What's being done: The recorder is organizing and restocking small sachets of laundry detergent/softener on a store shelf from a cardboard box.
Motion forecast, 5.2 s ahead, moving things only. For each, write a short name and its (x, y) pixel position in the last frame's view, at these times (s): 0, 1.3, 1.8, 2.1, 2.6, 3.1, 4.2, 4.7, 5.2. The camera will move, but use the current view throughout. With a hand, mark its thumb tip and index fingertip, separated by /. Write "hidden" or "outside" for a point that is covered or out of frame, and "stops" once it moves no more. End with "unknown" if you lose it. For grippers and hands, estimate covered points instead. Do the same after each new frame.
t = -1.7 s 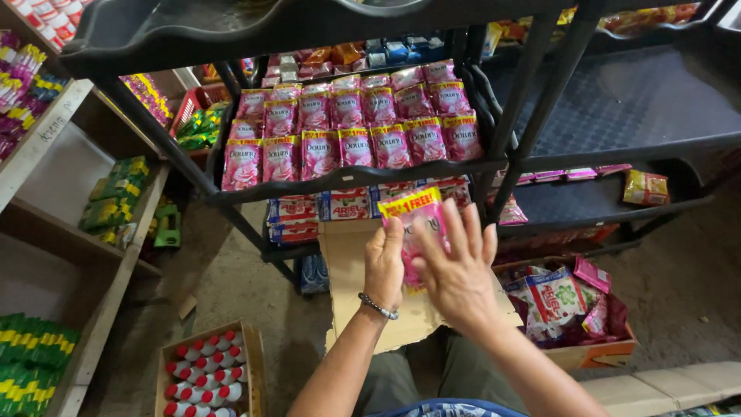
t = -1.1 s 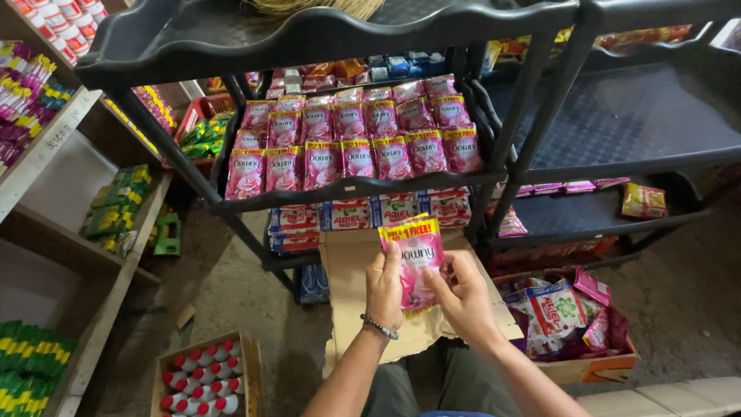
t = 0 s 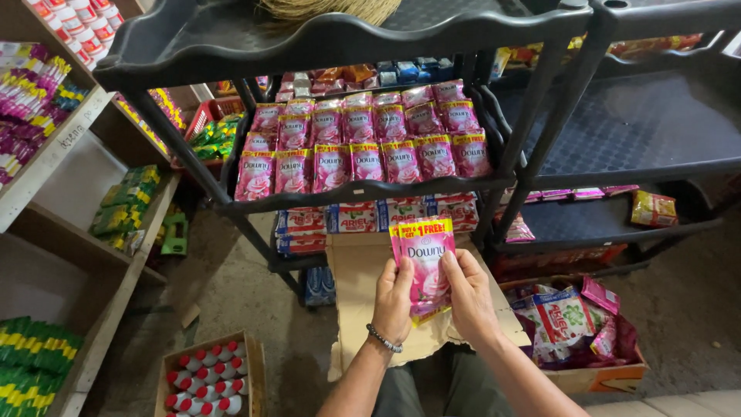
pink Downy sachet bundle: (424, 262) (402, 265) (403, 258) (408, 258) (408, 258) (413, 257) (421, 258) (412, 258) (408, 264)
left hand: (406, 262)/(418, 264) (377, 258)/(395, 256) (377, 257)/(395, 261) (385, 256)/(400, 261) (378, 255)/(400, 253) (377, 251)/(402, 252) (385, 252)/(411, 255) (374, 250)/(402, 253) (373, 251)/(398, 253)
right hand: (449, 257)/(436, 260) (427, 277)/(417, 283) (414, 300)/(412, 285) (415, 302)/(416, 269) (413, 305)/(423, 267) (417, 304)/(413, 289) (423, 298)/(419, 287) (424, 303)/(412, 291) (443, 306)/(451, 310)

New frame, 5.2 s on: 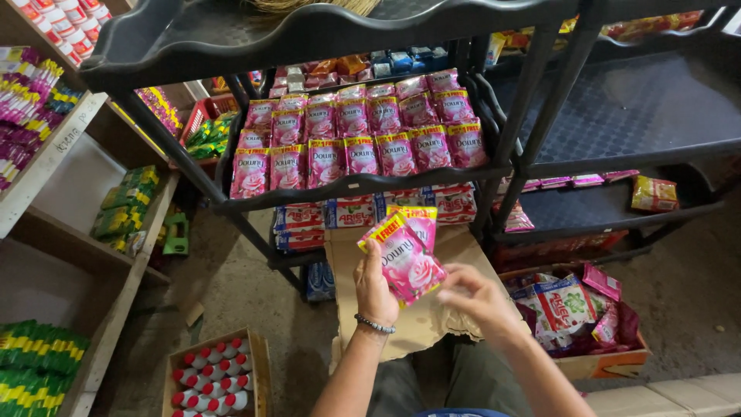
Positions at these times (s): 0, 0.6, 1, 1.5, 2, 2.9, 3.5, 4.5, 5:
pink Downy sachet bundle: (404, 255) (418, 265) (423, 266) (428, 270) (423, 270) (420, 271) (419, 274) (342, 240) (282, 247)
left hand: (368, 243)/(393, 244) (386, 246)/(405, 253) (399, 255)/(409, 256) (400, 264)/(418, 262) (387, 260)/(409, 259) (383, 258)/(408, 260) (389, 259)/(408, 262) (310, 225)/(329, 223) (245, 226)/(267, 217)
right hand: (439, 296)/(448, 300) (426, 271)/(437, 269) (442, 258)/(442, 262) (453, 253)/(454, 254) (453, 253)/(453, 254) (435, 266)/(437, 267) (436, 268)/(437, 270) (357, 232)/(360, 234) (297, 202)/(292, 210)

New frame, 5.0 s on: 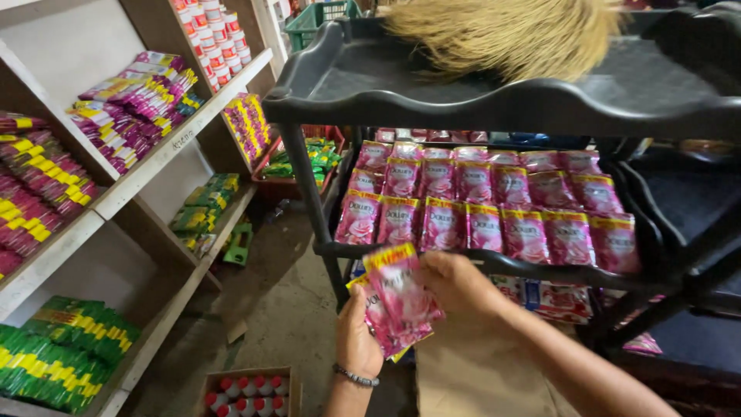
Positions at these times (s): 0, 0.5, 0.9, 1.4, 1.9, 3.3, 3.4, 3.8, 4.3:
pink Downy sachet bundle: (388, 322) (369, 308) (376, 303) (381, 308) (383, 310) (483, 341) (498, 347) (553, 363) (573, 383)
pink Downy sachet pack: (403, 290) (399, 159) (367, 158) (362, 168) (357, 176) stops
left hand: (355, 288)/(378, 282) (334, 290)/(355, 288) (343, 285)/(364, 283) (349, 289)/(369, 285) (354, 293)/(373, 288) (465, 316)/(477, 311) (481, 319)/(491, 312) (537, 325)/(552, 326) (550, 341)/(562, 333)
right hand: (417, 277)/(407, 282) (411, 163)/(411, 162) (380, 154)/(383, 143) (371, 158)/(375, 168) (336, 186)/(338, 183) (493, 347)/(486, 317) (508, 354)/(506, 318) (561, 377)/(568, 335) (583, 396)/(587, 351)

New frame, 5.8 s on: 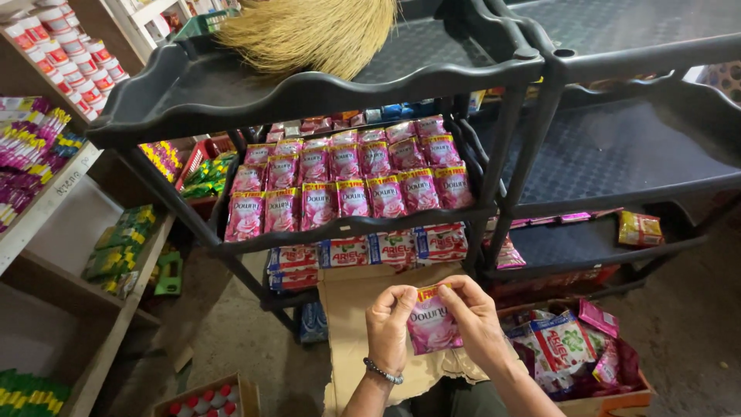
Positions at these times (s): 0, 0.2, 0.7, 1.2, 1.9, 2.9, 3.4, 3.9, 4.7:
pink Downy sachet bundle: (432, 320) (428, 322) (429, 326) (430, 325) (426, 325) (428, 333) (433, 329) (432, 324) (414, 308)
left hand: (412, 292)/(420, 293) (403, 290)/(411, 291) (417, 301)/(418, 295) (398, 290)/(414, 297) (401, 294)/(398, 295) (414, 302)/(418, 304) (406, 303)/(406, 307) (404, 300)/(411, 293) (390, 279)/(394, 277)
right hand: (444, 292)/(436, 289) (441, 294)/(433, 291) (439, 294)/(431, 294) (442, 294)/(434, 291) (440, 293)/(433, 291) (436, 297)/(427, 297) (439, 294)/(431, 294) (440, 287)/(431, 285) (421, 319)/(418, 291)

